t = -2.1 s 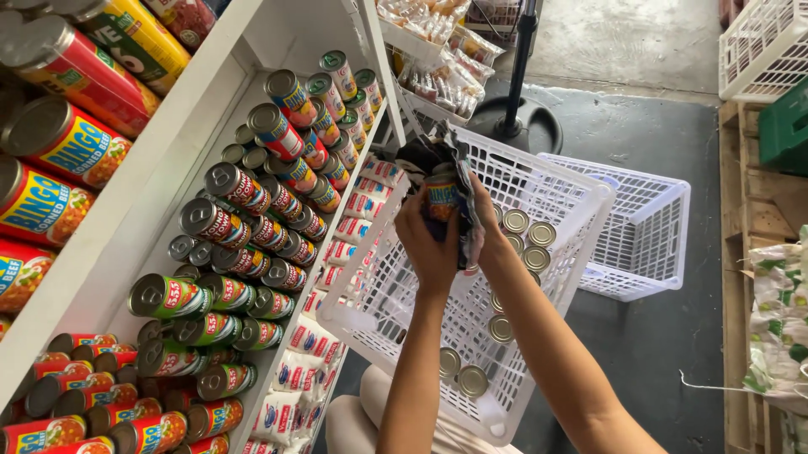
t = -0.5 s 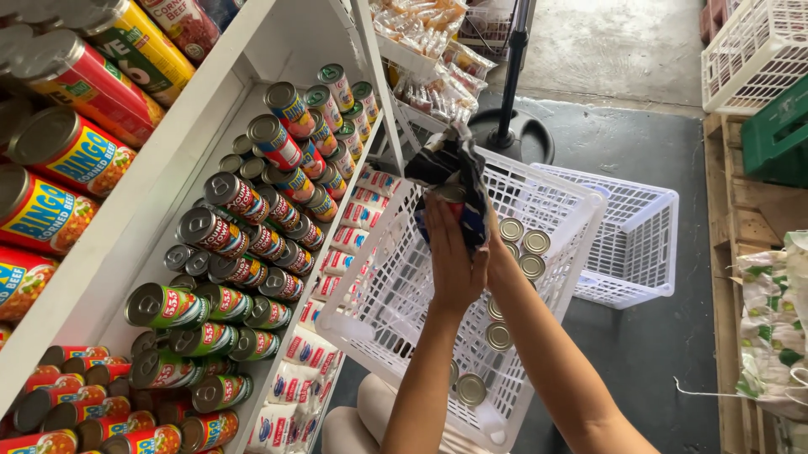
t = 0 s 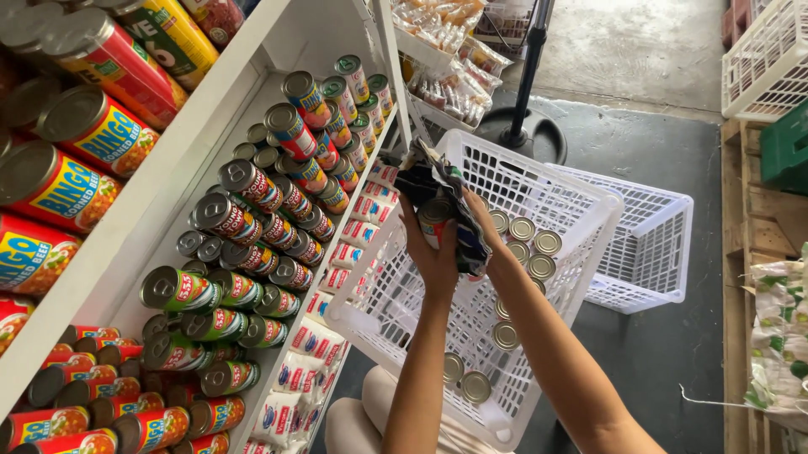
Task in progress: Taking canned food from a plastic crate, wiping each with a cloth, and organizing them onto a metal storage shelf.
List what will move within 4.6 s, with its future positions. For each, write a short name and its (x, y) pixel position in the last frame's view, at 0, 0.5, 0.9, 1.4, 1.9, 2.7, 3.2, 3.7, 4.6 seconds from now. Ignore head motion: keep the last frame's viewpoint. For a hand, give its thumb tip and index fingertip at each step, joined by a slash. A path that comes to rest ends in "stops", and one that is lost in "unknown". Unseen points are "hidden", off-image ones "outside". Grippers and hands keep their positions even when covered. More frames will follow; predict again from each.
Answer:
dark patterned cloth: (448, 195) (462, 215) (467, 193) (428, 201) (483, 216) (502, 283) (502, 283) (502, 283) hidden
red Bingo corned beef can: (437, 219) (450, 217) (419, 216) (413, 216) (407, 216) (424, 226) (297, 294) outside outside
left hand: (451, 220)/(402, 189) (479, 222)/(430, 190) (437, 210)/(393, 196) (449, 228)/(414, 204) (429, 209)/(385, 206) (415, 228)/(415, 210) (247, 299)/(271, 266) outside (65, 342)/outside
right hand: (468, 190)/(454, 187) (459, 196)/(444, 200) (468, 185)/(452, 189) (434, 200)/(430, 186) (474, 219)/(472, 191) (445, 206)/(435, 200) (327, 272)/(311, 261) outside outside

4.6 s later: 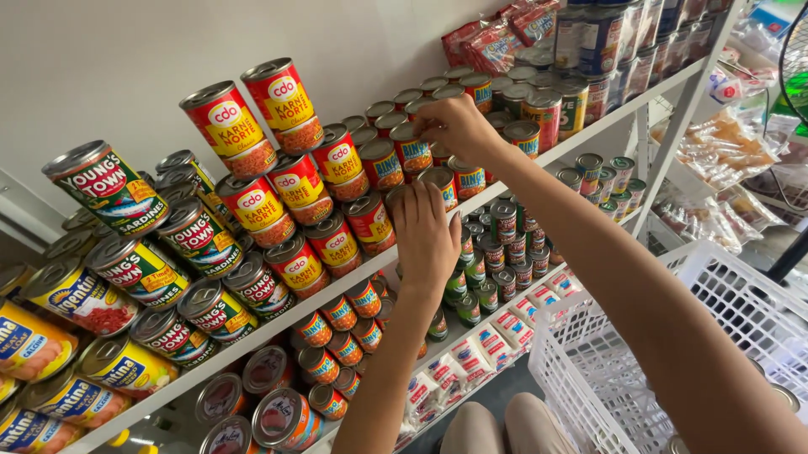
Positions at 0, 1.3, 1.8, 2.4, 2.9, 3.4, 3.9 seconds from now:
dark patterned cloth: hidden (668, 377) (661, 372) (686, 303) (642, 276) (631, 279) (636, 295)
left hand: (458, 213)/(429, 183) (615, 412)/(607, 398) (581, 445)/(570, 436) (658, 322)/(623, 299) (622, 293)/(593, 282) (621, 295)/(606, 281) (661, 300)/(638, 279)
right hand: (425, 137)/(416, 126) (657, 368)/(638, 352) (671, 386)/(646, 359) (708, 289)/(700, 269) (646, 290)/(647, 266) (641, 286)/(643, 265) (675, 297)/(648, 293)

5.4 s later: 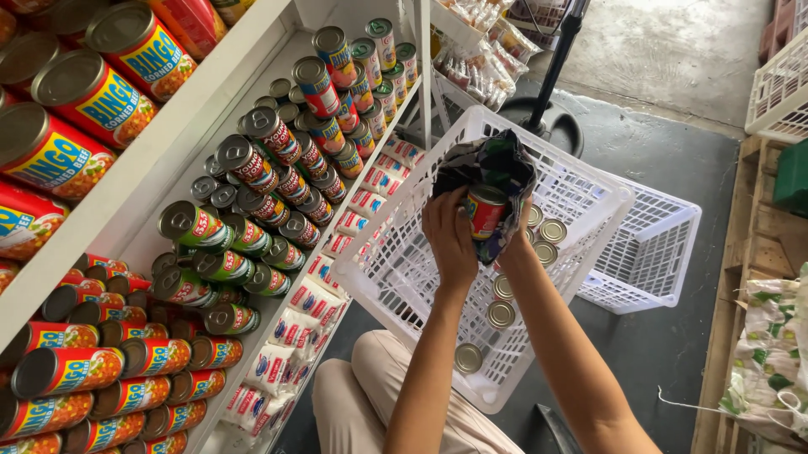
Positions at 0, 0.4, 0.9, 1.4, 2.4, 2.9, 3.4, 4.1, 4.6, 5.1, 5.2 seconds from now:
dark patterned cloth: (489, 174) (483, 163) (483, 190) (533, 212) (446, 332) stops
red Bingo corned beef can: (484, 211) (477, 207) (466, 218) (460, 214) (450, 214) (315, 223) outside outside outside outside outside
left hand: (460, 211)/(461, 189) (490, 220)/(461, 188) (478, 234)/(457, 198) (439, 208)/(454, 203) (440, 217)/(434, 208) (313, 242)/(290, 208) (42, 268)/outside (94, 192)/(3, 153) (115, 201)/(26, 156) stops
right hand: (529, 188)/(485, 177) (517, 182)/(482, 173) (482, 195)/(495, 173) (521, 194)/(548, 170) (462, 209)/(460, 193) (349, 229)/(332, 184) (65, 183)/(37, 108) (5, 106)/outside (17, 85)/outside outside outside

